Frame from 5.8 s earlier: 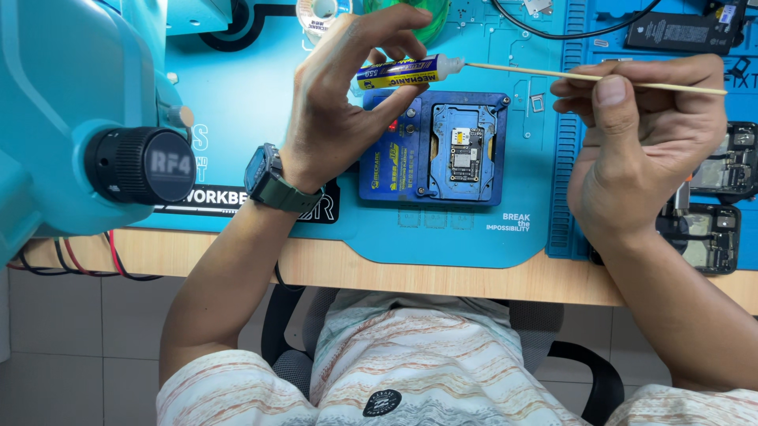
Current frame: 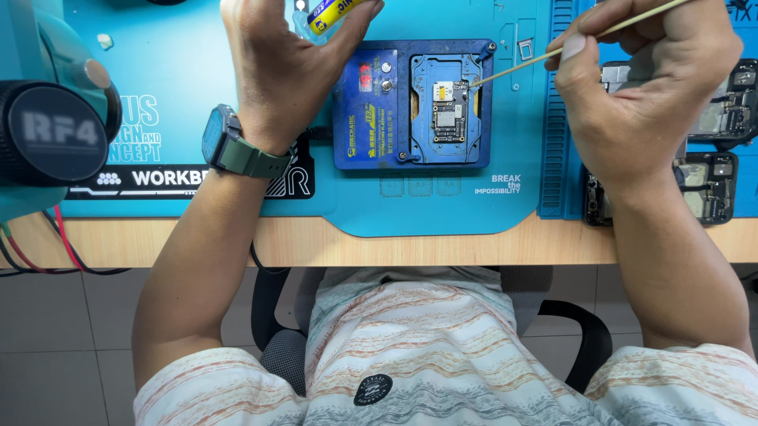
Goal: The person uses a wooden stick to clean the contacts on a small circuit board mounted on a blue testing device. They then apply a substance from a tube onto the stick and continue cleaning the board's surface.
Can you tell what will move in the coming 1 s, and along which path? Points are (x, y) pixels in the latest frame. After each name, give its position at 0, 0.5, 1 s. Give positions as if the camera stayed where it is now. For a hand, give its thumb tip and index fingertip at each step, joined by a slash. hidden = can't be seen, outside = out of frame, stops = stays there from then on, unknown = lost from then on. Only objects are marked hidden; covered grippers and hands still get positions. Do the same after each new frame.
thin wooden stick: (585, 41) (588, 44) (627, 24)
right hand: (575, 22)/(580, 34) (575, 22)/(582, 34) (630, 14)/(641, 18)

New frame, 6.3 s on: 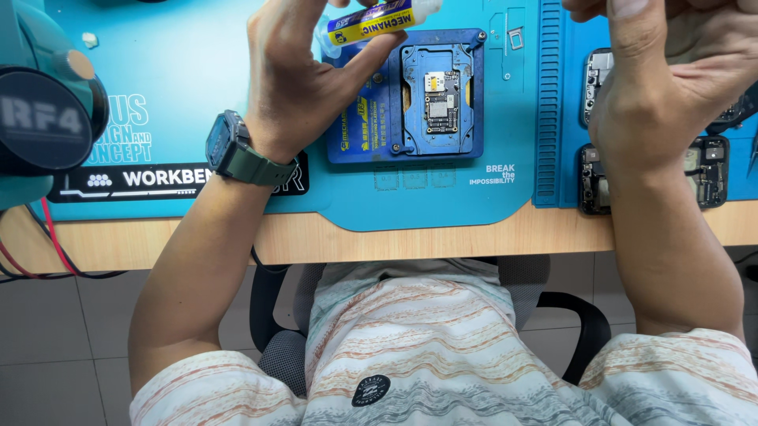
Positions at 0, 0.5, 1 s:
left hand: (396, 31)/outside (400, 30)/(364, 10) (398, 30)/(364, 2)

